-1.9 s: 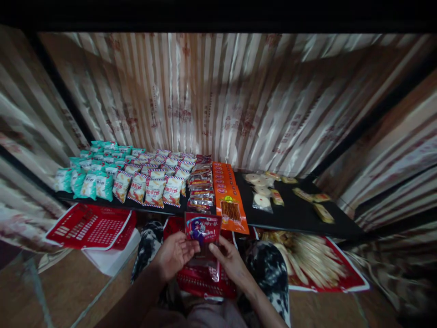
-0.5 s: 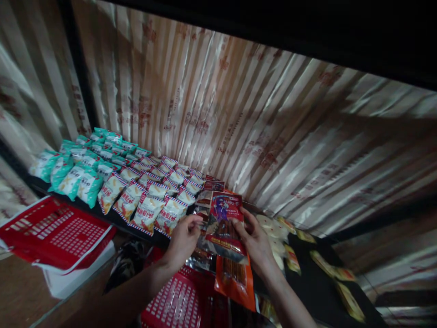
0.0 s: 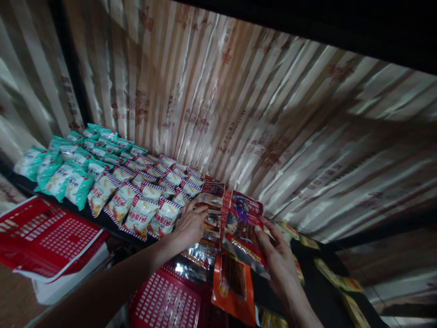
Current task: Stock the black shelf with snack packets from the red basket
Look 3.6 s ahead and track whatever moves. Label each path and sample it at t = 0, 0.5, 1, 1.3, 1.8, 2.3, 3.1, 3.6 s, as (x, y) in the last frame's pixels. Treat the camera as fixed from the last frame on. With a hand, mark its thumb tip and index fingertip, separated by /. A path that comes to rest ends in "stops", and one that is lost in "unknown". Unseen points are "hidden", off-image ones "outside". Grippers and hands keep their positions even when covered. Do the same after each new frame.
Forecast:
dark red and purple snack packet: (243, 230) (239, 226) (228, 216) (217, 207) (231, 199) (230, 203) (214, 195) (222, 199)
left hand: (202, 221)/(211, 215) (205, 212)/(214, 210) (199, 208)/(210, 212) (193, 210)/(201, 207) (192, 217)/(200, 213) (192, 219)/(201, 216) (194, 208)/(194, 196) (221, 231)/(224, 204)
right hand: (257, 226)/(260, 216) (250, 223)/(252, 214) (237, 212)/(239, 202) (225, 202)/(226, 196) (237, 194)/(241, 188) (237, 198)/(241, 191) (224, 194)/(228, 185) (225, 213)/(221, 202)

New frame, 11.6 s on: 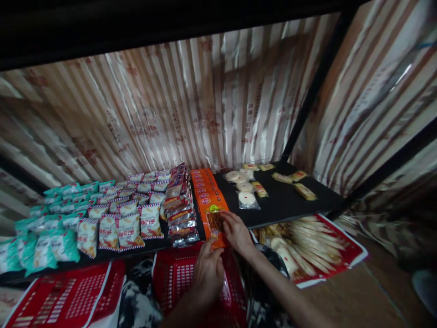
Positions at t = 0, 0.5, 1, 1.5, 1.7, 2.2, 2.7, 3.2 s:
left hand: (216, 260)/(224, 251) (226, 236)/(222, 221) (222, 216)/(216, 206) (218, 213)/(212, 203) stops
right hand: (226, 225)/(219, 218) (224, 210)/(224, 203) (225, 196)/(223, 193) (226, 196)/(221, 194) (226, 196)/(221, 194) (226, 196)/(221, 195) (227, 194)/(221, 193) (235, 192)/(226, 192)

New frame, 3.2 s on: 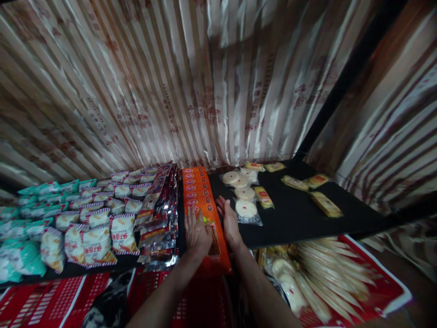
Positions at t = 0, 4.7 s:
left hand: (206, 224)/(200, 210) (207, 206)/(197, 195)
right hand: (228, 201)/(219, 197) (209, 176)/(208, 174)

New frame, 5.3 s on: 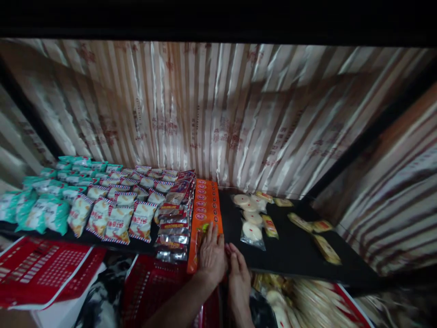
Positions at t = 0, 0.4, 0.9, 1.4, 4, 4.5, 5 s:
left hand: (224, 245)/(222, 232) (216, 289)/(213, 265) (215, 289)/(214, 264) (214, 281)/(214, 264) unknown
right hand: (235, 252)/(230, 245) (230, 276)/(227, 264) (234, 262)/(232, 250) (233, 252)/(225, 247) unknown

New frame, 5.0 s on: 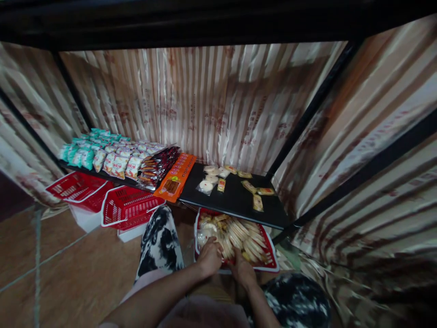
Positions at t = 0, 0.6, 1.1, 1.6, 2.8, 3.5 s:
round rice cracker packet with red label: hidden hidden (231, 242) (226, 226) (209, 179) (206, 169)
left hand: (217, 260)/(225, 255) (206, 259)/(215, 259) (217, 254)/(220, 241) (219, 227)/(221, 221) (203, 179)/(204, 178) (202, 170)/(201, 167)
right hand: (233, 263)/(232, 249) (236, 256)/(235, 255) (247, 248)/(245, 248) (237, 235)/(234, 243) (210, 174)/(210, 178) (208, 166)/(209, 168)

